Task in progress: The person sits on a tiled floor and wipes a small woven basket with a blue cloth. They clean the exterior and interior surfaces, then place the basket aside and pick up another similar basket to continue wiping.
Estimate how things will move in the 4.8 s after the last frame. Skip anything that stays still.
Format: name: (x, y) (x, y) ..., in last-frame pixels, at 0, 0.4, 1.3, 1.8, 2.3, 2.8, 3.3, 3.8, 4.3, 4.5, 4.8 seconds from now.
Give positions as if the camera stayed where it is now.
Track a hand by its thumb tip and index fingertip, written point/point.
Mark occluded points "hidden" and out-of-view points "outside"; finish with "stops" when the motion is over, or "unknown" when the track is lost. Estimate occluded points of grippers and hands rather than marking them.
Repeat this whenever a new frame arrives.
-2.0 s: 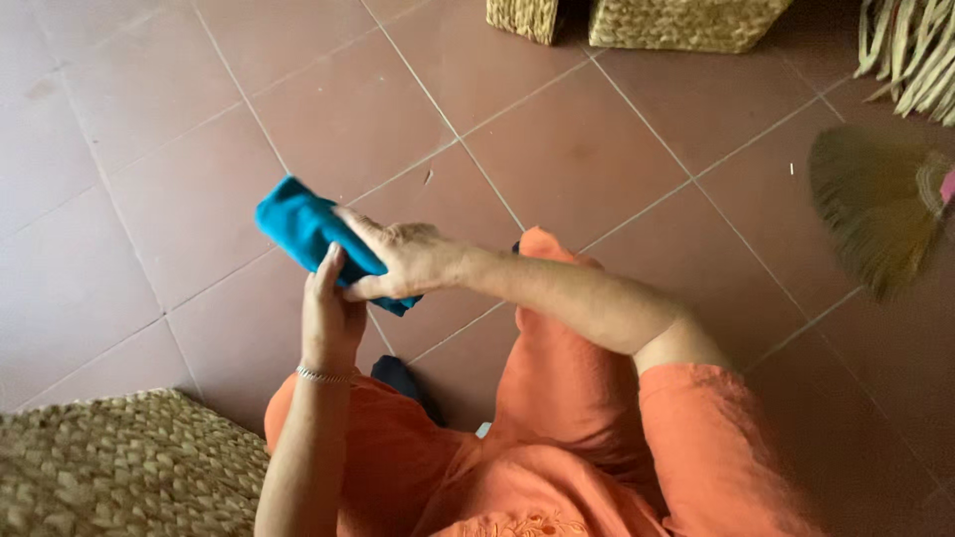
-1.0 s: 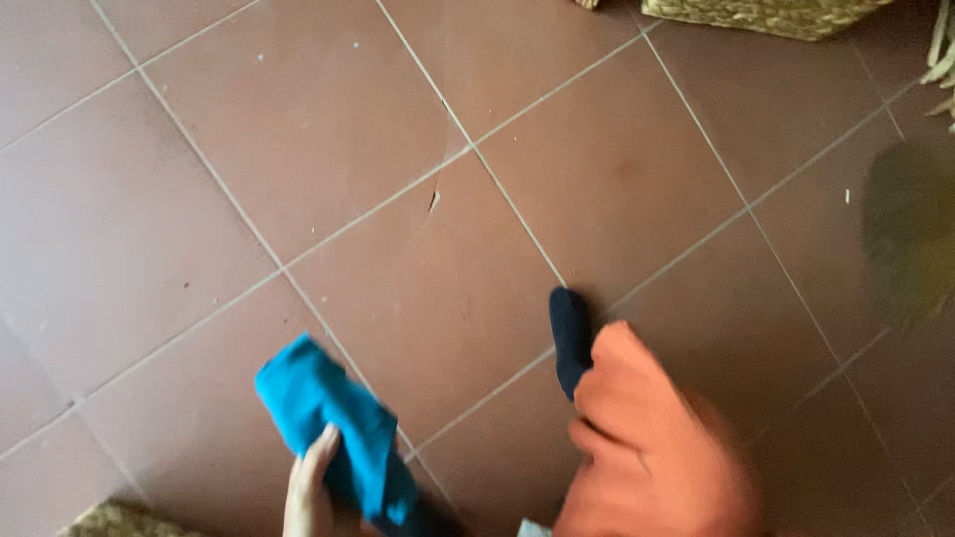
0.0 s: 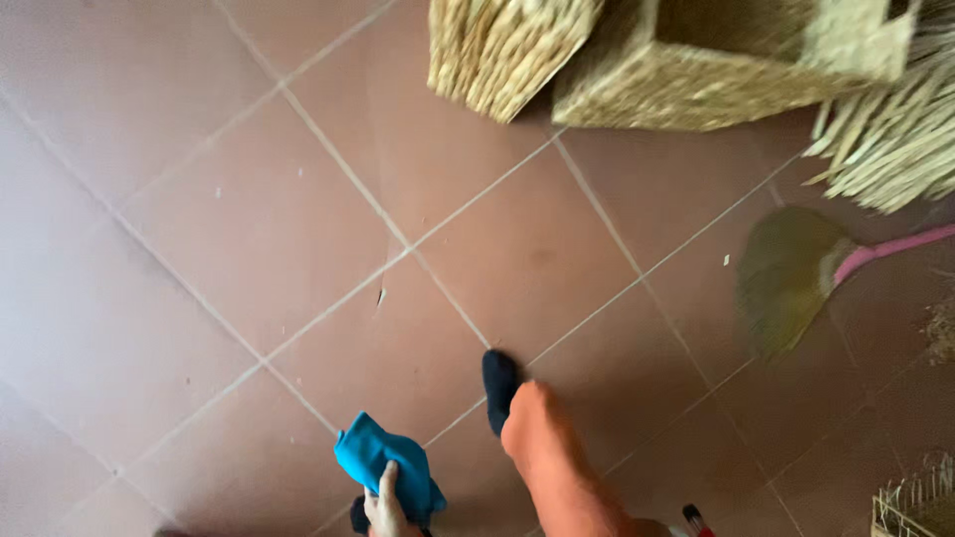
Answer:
blue cloth: (388, 465) (436, 418) (410, 259) (381, 261) (348, 221) (566, 5) (612, 25) (541, 12) (430, 136) (415, 138) (428, 184)
small woven basket: (504, 48) (504, 48) (504, 48) (504, 48) (504, 48) (504, 48) outside (324, 133) (359, 157) (336, 150) (332, 143)
left hand: (391, 464)/(386, 455) (430, 419)/(433, 407) (409, 255)/(411, 254) (376, 255)/(384, 249) (367, 233)/(350, 216) (542, 96)/(528, 22) outside (297, 200)/(280, 175) (404, 272)/(372, 265) (477, 207)/(442, 194) (388, 278)/(366, 257)
right hand: (518, 419)/(530, 397) (535, 405)/(546, 385) (578, 205)/(588, 185) (560, 189)/(565, 165) (568, 187)/(568, 175) (596, 26)/outside outside (546, 9)/outside (429, 163)/(404, 101) (417, 170)/(392, 93) (436, 205)/(387, 134)

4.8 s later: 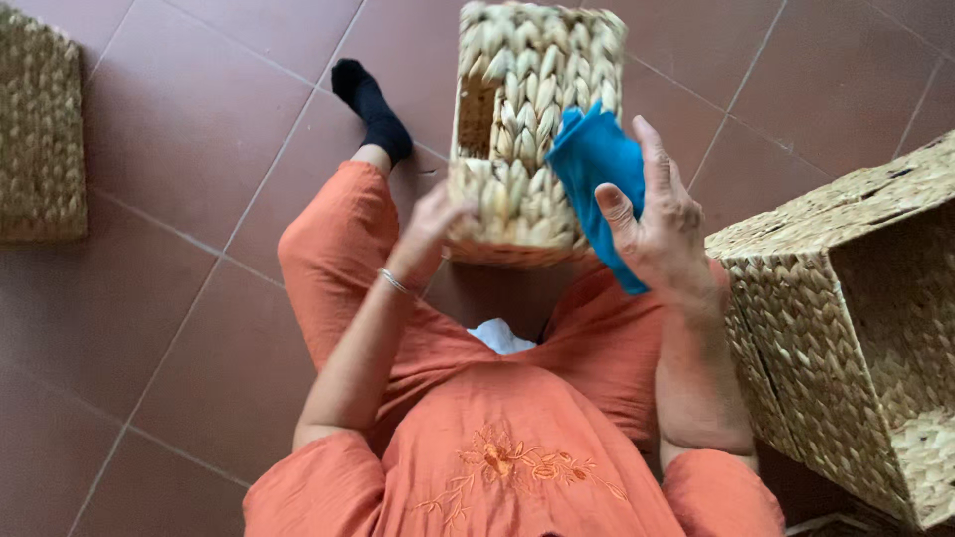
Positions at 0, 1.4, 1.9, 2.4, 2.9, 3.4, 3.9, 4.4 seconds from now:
blue cloth: (601, 182) (499, 100) (472, 240) (502, 52) (525, 104) (500, 267) (546, 61) (539, 235)
small woven basket: (534, 134) (506, 172) (512, 160) (501, 174) (511, 178) (510, 162) (504, 170) (509, 163)
left hand: (469, 203)/(477, 178) (416, 201)/(430, 220) (413, 210)/(442, 216) (408, 215)/(453, 221) (422, 216)/(448, 226) (420, 218)/(434, 238) (417, 221)/(437, 225) (424, 216)/(447, 228)
right hand: (589, 195)/(629, 128) (530, 126)/(516, 107) (504, 260)/(485, 220) (496, 69)/(511, 45) (544, 131)/(539, 103) (520, 300)/(512, 252) (554, 62)/(577, 46) (555, 268)/(552, 221)

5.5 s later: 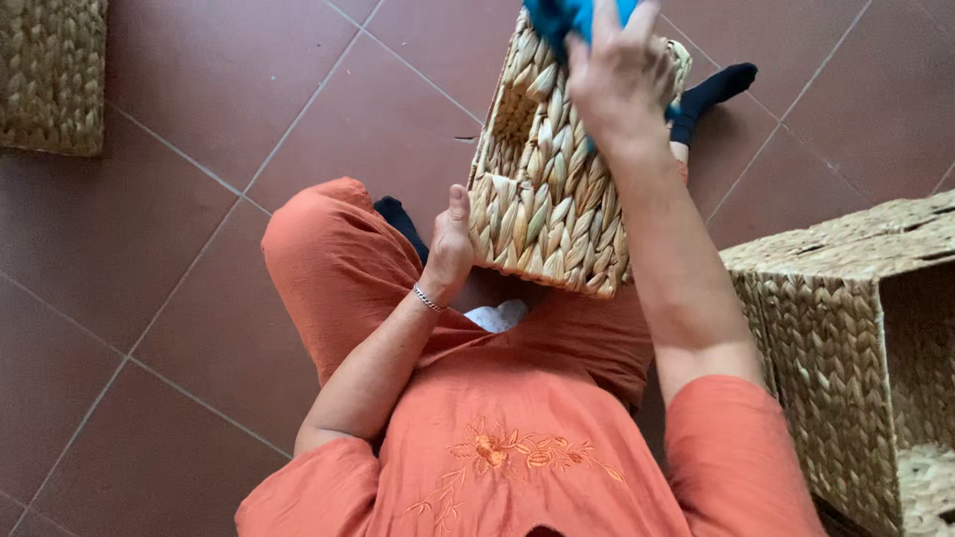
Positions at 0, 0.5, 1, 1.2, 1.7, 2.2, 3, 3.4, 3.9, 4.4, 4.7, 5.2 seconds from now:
blue cloth: (575, 21) (560, 218) (614, 161) (586, 278) (652, 100) (653, 237) (635, 239) (535, 190) (544, 117) (479, 255) (592, 63) (470, 270)
small woven basket: (567, 161) (574, 137) (568, 161) (573, 153) (549, 160) (573, 163) (540, 139) (530, 150) (535, 168) (563, 147) (548, 168) (542, 154)
left hand: (452, 191)/(495, 198) (460, 182)/(493, 187) (461, 197)/(476, 216) (468, 199)/(491, 202) (454, 182)/(486, 188) (522, 48)/(531, 83) (414, 194)/(436, 196) (385, 222)/(407, 215) (438, 193)/(444, 218) (454, 204)/(471, 222) (453, 205)/(470, 216) (424, 192)/(443, 210)
right hand: (570, 44)/(591, 11) (587, 251)/(583, 203) (612, 207)/(628, 155) (596, 319)/(601, 265) (652, 117)/(678, 75) (648, 252)/(653, 233) (626, 269)/(637, 235) (537, 232)/(538, 190) (540, 169)/(560, 116) (514, 269)/(494, 246) (608, 90)/(602, 47) (500, 281)/(478, 261)

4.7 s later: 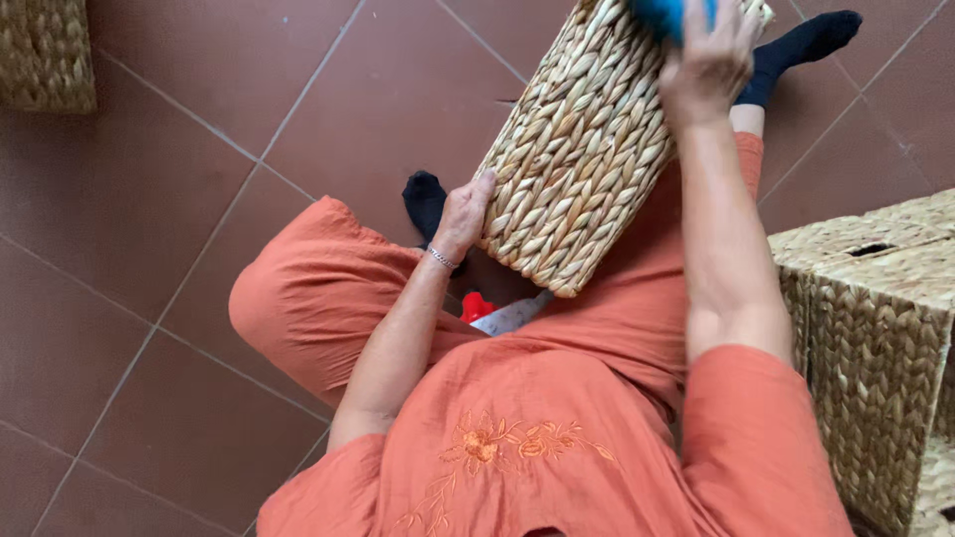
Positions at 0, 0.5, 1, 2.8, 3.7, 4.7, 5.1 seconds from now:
blue cloth: (668, 15) (513, 266) (697, 33) hidden (597, 78) (528, 152) (629, 50)
small woven basket: (597, 137) (591, 120) (561, 133) (558, 157) (566, 144) (592, 120) (581, 133)
left hand: (487, 177)/(503, 187) (455, 161)/(474, 179) (439, 161)/(459, 177) (453, 181)/(470, 198) (455, 164)/(476, 183) (435, 161)/(476, 191) (444, 168)/(474, 189)
right hand: (681, 50)/outside (544, 277)/(523, 258) (683, 52)/(713, 3) unknown

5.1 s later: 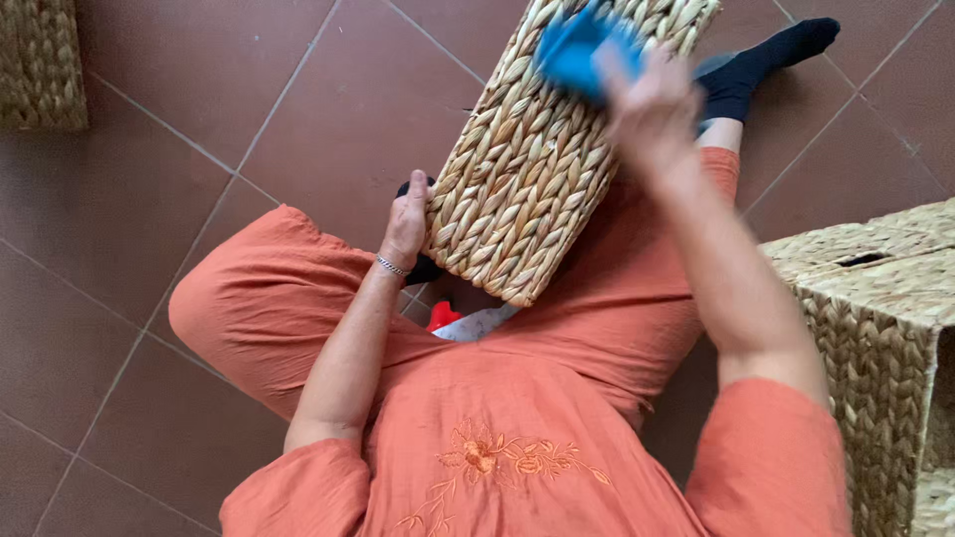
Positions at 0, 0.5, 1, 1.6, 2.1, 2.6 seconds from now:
blue cloth: (589, 57) (508, 243) (684, 30) (523, 251) (509, 116) (539, 4)
small woven basket: (555, 142) (557, 145) (541, 140) (535, 154) (546, 136) (564, 134)
left hand: (416, 179)/(450, 200) (433, 183)/(446, 204) (421, 181)/(438, 200) (417, 179)/(436, 196) (393, 163)/(443, 183) (418, 177)/(452, 193)
right hand: (630, 86)/(608, 64) (552, 262)/(524, 229) (682, 58)/(697, 13) (563, 265)/(540, 242) (541, 153)/(523, 116) (585, 35)/outside

